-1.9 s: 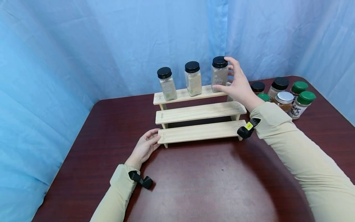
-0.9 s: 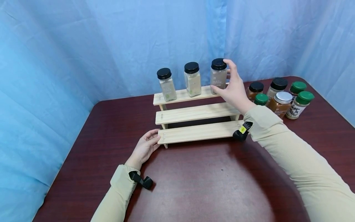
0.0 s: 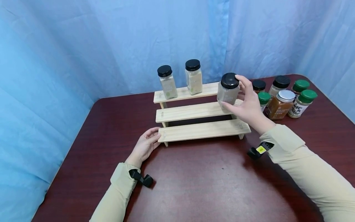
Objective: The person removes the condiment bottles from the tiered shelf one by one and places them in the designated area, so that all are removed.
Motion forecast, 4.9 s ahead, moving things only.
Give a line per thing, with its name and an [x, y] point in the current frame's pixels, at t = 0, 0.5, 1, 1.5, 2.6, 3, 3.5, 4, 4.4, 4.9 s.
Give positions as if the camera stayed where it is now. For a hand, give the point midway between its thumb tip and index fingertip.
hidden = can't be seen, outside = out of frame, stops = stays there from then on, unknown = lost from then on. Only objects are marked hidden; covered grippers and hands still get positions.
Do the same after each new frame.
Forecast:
black-lidded square jar of gray spice: [228, 92] [240, 106] [256, 115] [269, 121] [272, 124] [270, 124] stops
right hand: [231, 90] [243, 105] [255, 112] [269, 120] [270, 119] [272, 119] [273, 118] [273, 117] [275, 114] [287, 98]

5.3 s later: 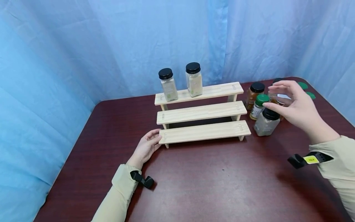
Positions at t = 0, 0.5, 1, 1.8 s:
right hand: [270, 95] [242, 83] [221, 81] [197, 80]

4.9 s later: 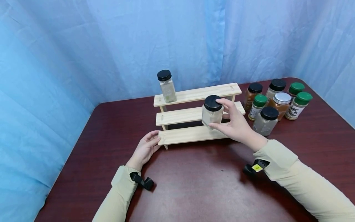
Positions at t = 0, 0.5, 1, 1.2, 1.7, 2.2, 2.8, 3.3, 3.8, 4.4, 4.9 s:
black-lidded square jar of cream powder: [212, 113] [222, 119] [246, 129] [259, 129] [299, 118] [304, 115] [293, 117] [289, 119] [288, 119] [288, 121] [286, 124]
right hand: [216, 113] [225, 119] [251, 128] [265, 129] [303, 118] [309, 114] [295, 114] [293, 115] stops

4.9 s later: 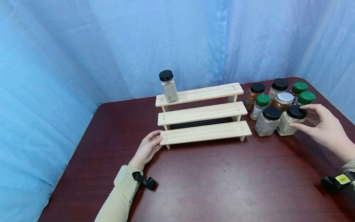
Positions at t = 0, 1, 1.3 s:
right hand: [297, 116] [276, 91] [255, 85]

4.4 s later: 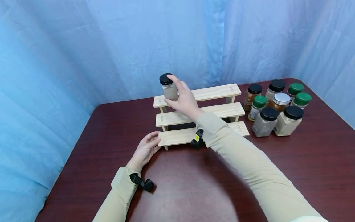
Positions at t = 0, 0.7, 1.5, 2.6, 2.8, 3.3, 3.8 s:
black-lidded square jar of off-white spice: [169, 89] [186, 102] [206, 120] [286, 106] [310, 99] [336, 101] [322, 115]
right hand: [169, 88] [187, 101] [208, 121] [291, 108] [312, 97] [338, 103] [324, 110]

